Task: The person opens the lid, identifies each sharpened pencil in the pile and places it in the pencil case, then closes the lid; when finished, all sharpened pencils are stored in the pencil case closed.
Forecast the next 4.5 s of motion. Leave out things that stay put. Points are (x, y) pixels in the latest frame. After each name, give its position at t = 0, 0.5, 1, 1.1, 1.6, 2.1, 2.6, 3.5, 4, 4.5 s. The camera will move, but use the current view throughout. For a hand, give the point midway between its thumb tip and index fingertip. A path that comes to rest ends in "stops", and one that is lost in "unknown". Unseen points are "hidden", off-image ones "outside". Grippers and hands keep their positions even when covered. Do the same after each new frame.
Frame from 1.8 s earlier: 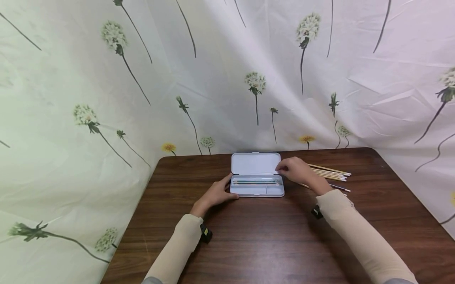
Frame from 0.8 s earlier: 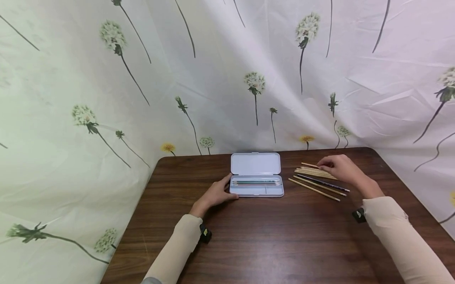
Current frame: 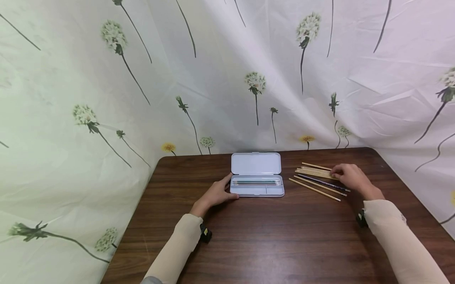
sharpened yellow pencil: (324, 170) (324, 170) (323, 169) (323, 169) (313, 167) (290, 161) (267, 162) (254, 177) stops
right hand: (323, 174) (323, 176) (323, 177) (323, 177) (316, 170) (296, 163) (272, 162) (258, 176) (257, 178) (261, 174)

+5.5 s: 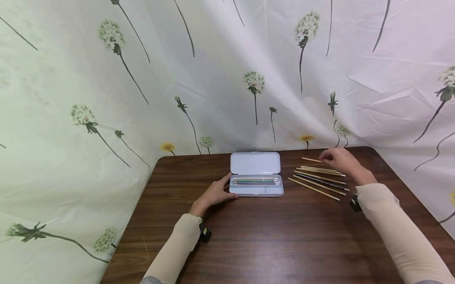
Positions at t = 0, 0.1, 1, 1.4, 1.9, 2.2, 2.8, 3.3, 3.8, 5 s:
sharpened yellow pencil: (324, 169) (324, 169) (324, 169) (324, 169) (321, 165) (315, 160) (292, 157) (267, 162) (255, 172) (254, 178)
right hand: (311, 161) (314, 163) (325, 170) (325, 171) (323, 168) (316, 161) (292, 158) (269, 161) (258, 171) (257, 176)

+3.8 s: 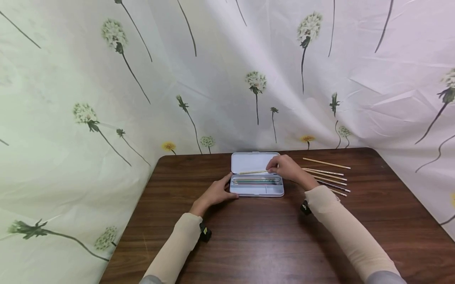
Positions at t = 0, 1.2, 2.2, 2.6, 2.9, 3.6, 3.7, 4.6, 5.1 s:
sharpened yellow pencil: (321, 171) (321, 171) (321, 171) (321, 171) (321, 171) (321, 171) (321, 171) (321, 167) (308, 163)
right hand: (259, 171) (258, 176) (284, 159) (309, 161) (321, 168) (322, 173) (322, 174) (320, 170) (308, 165)

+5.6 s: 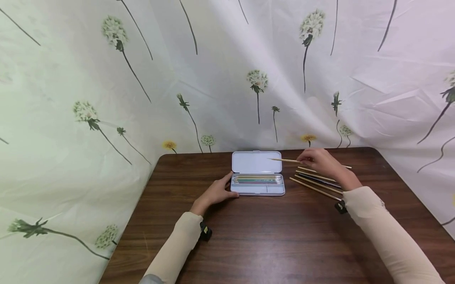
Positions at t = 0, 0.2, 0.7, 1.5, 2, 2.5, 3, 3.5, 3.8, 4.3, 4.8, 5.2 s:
sharpened yellow pencil: (291, 161) (283, 160) (265, 163) (254, 175) (255, 179) (257, 179) (257, 179) (257, 179) (257, 179) (257, 179) hidden hidden
right hand: (290, 162) (283, 162) (265, 163) (256, 175) (255, 180) (258, 171) (256, 154) (253, 152) (251, 153) (247, 154) (242, 173) (243, 184)

